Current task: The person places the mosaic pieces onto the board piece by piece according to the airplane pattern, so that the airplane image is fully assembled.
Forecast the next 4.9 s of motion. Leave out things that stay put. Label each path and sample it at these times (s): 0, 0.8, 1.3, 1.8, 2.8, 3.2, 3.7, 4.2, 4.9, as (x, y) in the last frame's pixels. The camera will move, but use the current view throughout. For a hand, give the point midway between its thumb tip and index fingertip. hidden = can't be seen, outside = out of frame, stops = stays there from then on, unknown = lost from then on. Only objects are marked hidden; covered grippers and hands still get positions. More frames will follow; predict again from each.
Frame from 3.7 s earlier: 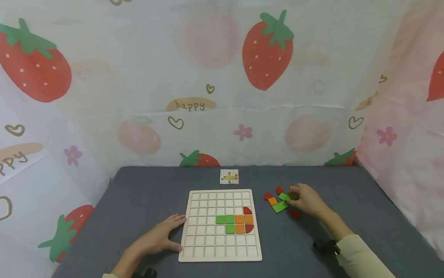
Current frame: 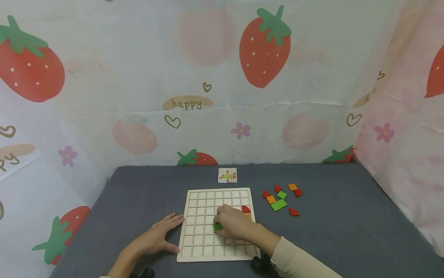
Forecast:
right hand: (214, 224) (215, 223) (224, 214) (250, 197) (271, 199) (274, 202) (275, 202) (274, 200) (267, 199)

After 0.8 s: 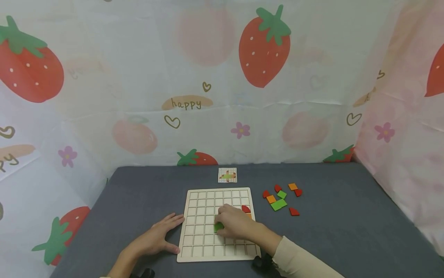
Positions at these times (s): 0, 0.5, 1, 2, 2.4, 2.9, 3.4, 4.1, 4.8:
green square tile: (282, 203) (282, 203) (281, 203) (281, 203) (283, 204) (284, 204) (284, 202) (278, 200) (264, 200)
right hand: (215, 223) (224, 214) (250, 197) (271, 199) (274, 201) (275, 202) (274, 200) (267, 199) (256, 198)

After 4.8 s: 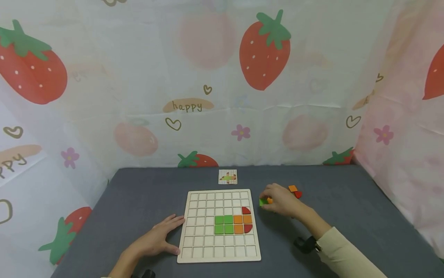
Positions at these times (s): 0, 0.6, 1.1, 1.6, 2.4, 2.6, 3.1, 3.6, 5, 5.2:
green square tile: (264, 202) (246, 203) (235, 204) (226, 207) (213, 214) (211, 216) (210, 219) stops
right hand: (256, 200) (240, 200) (230, 202) (221, 205) (209, 211) (207, 212) (206, 215) (206, 215) (232, 199) (240, 196)

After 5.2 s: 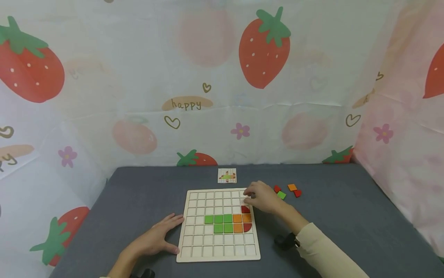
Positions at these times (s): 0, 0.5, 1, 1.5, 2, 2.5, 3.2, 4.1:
green square tile: (282, 195) (282, 195) (282, 195) (280, 195) (281, 194) (281, 195) (269, 194) (249, 198)
right hand: (239, 195) (256, 192) (270, 193) (273, 193) (273, 194) (273, 194) (262, 192) (243, 197)

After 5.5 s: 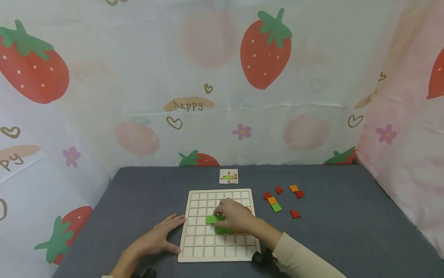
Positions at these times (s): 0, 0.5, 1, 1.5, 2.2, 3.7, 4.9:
green square tile: (219, 218) (210, 227) stops
right hand: (213, 215) (208, 224) (207, 225) (208, 223) (209, 219) (261, 198) (269, 207)

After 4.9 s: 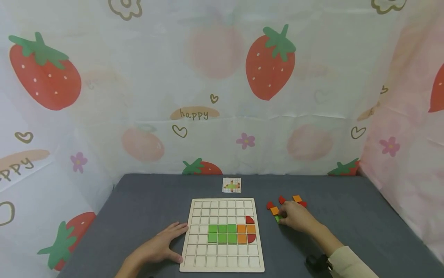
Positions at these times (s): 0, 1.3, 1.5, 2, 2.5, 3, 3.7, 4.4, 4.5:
green square tile: (279, 219) (279, 221) (278, 220) (269, 215) (261, 211) (247, 211) (226, 218) (209, 229) (208, 230)
right hand: (272, 216) (271, 218) (270, 217) (263, 212) (254, 209) (241, 208) (222, 215) (206, 224) (205, 225)

